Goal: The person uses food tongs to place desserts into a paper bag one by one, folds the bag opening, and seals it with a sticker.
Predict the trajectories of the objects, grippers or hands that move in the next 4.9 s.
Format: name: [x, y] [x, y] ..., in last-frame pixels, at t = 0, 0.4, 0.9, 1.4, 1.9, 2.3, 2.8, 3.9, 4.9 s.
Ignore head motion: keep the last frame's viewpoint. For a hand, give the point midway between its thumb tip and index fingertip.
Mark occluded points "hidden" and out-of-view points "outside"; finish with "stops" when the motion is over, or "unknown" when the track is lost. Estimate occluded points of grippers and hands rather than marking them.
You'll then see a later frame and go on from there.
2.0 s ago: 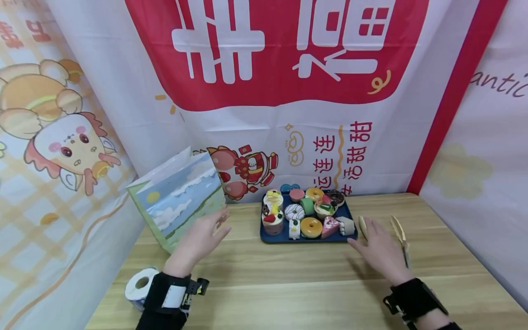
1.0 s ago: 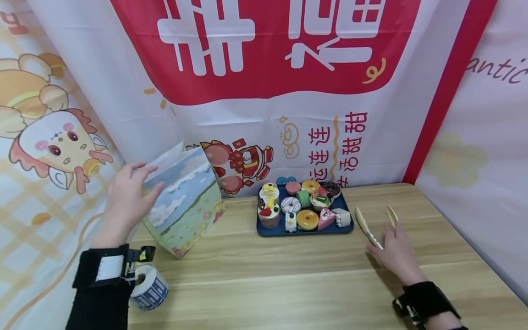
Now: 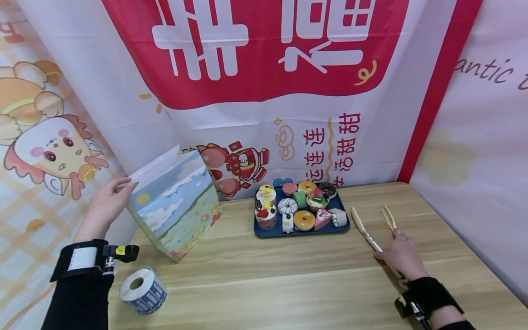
landscape-print paper bag: [173, 202] [174, 202] [176, 207] [182, 213] [186, 217] [192, 222] [199, 227] stops
cream food tongs: [382, 238] [382, 238] [389, 233] [391, 227] [377, 221] [368, 220] [362, 228] [358, 228] [359, 213]
pale gray-white cake slice: [337, 217] [337, 217] [337, 217] [337, 217] [337, 217] [337, 217] hidden [341, 214] [342, 196]
left hand: [127, 179] [128, 185] [131, 192] [138, 200] [140, 204] [145, 209] [155, 215] [156, 232] [164, 230]
right hand: [381, 246] [379, 250] [385, 250] [387, 244] [375, 237] [371, 233] [369, 240] [364, 236] [367, 231]

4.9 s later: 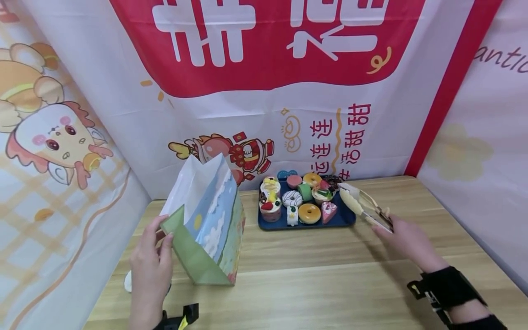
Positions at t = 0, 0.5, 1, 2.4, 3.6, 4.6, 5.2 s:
cream food tongs: [369, 209] [362, 194] [326, 171] [218, 174] [245, 173] [315, 168] [348, 202]
pale gray-white cake slice: [349, 191] [340, 173] [297, 151] [184, 164] hidden hidden hidden
left hand: [166, 224] [168, 225] [169, 225] [170, 224] [152, 225] [158, 225] [159, 225]
right hand: [375, 227] [368, 213] [335, 189] [241, 189] [264, 180] [326, 183] [359, 212]

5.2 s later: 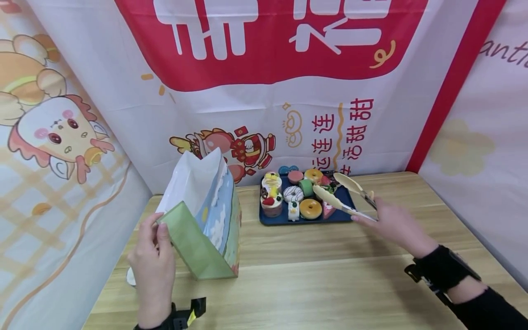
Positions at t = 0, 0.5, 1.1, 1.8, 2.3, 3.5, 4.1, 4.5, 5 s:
cream food tongs: [349, 198] [354, 213] [354, 221] [348, 219] [351, 221] [339, 188] [302, 168] [282, 157] [256, 156]
pink cake slice: [328, 210] [328, 210] [328, 210] [328, 210] [329, 203] [310, 168] [273, 150] [252, 139] [224, 137]
right hand: [360, 208] [361, 222] [363, 234] [356, 234] [358, 233] [347, 203] [315, 180] [295, 175] [272, 168]

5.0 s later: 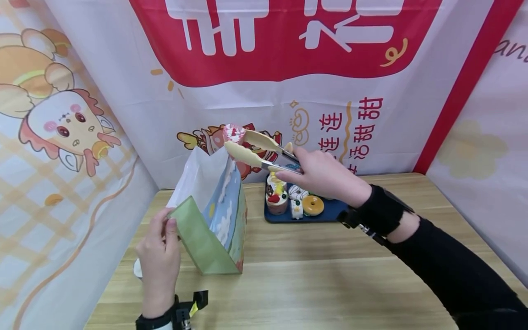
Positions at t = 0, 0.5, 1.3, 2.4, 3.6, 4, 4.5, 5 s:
cream food tongs: [263, 153] [236, 165] [236, 169] [267, 158] [335, 205] [334, 209] [333, 214] [332, 215]
pink cake slice: [233, 134] [205, 148] hidden hidden hidden hidden hidden hidden
left hand: [170, 214] [171, 213] [168, 213] [182, 202] [174, 212] stops
right hand: [280, 166] [257, 178] [255, 181] [283, 178] [346, 216] [346, 224] [343, 226] [340, 230]

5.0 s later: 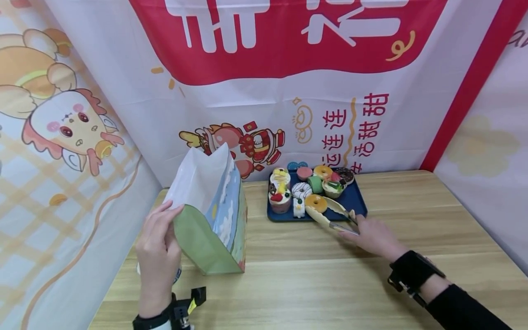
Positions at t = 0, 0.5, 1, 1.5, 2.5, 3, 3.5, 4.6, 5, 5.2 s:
cream food tongs: [336, 215] [341, 204] [325, 178] [302, 156] [241, 166] [244, 171] [241, 171] [302, 179] [309, 194] [314, 200]
golden glazed donut: [316, 204] [320, 190] [301, 162] [273, 139] [212, 155] [214, 161] [215, 187] hidden hidden hidden
left hand: [172, 214] [172, 216] [173, 218] [171, 220] [183, 217] [180, 211] stops
right hand: [344, 231] [349, 215] [337, 193] [314, 172] [265, 183] [265, 183] [263, 182] [315, 188] [321, 204] [326, 208]

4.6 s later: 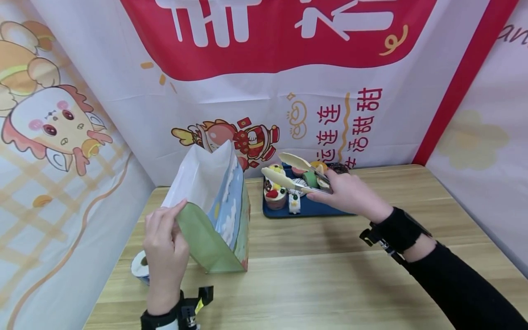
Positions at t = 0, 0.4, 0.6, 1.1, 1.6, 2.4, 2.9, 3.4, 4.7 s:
cream food tongs: [299, 175] [305, 191] [310, 197] [312, 206] [312, 211] [316, 206] [315, 194] [309, 181] [278, 155]
small white rectangular cake: [295, 203] [295, 203] [295, 203] [295, 203] [295, 203] [296, 195] [296, 182] [287, 167] [252, 137]
right hand: [312, 185] [318, 200] [322, 204] [323, 215] [322, 224] [325, 219] [325, 205] [319, 194] [292, 167]

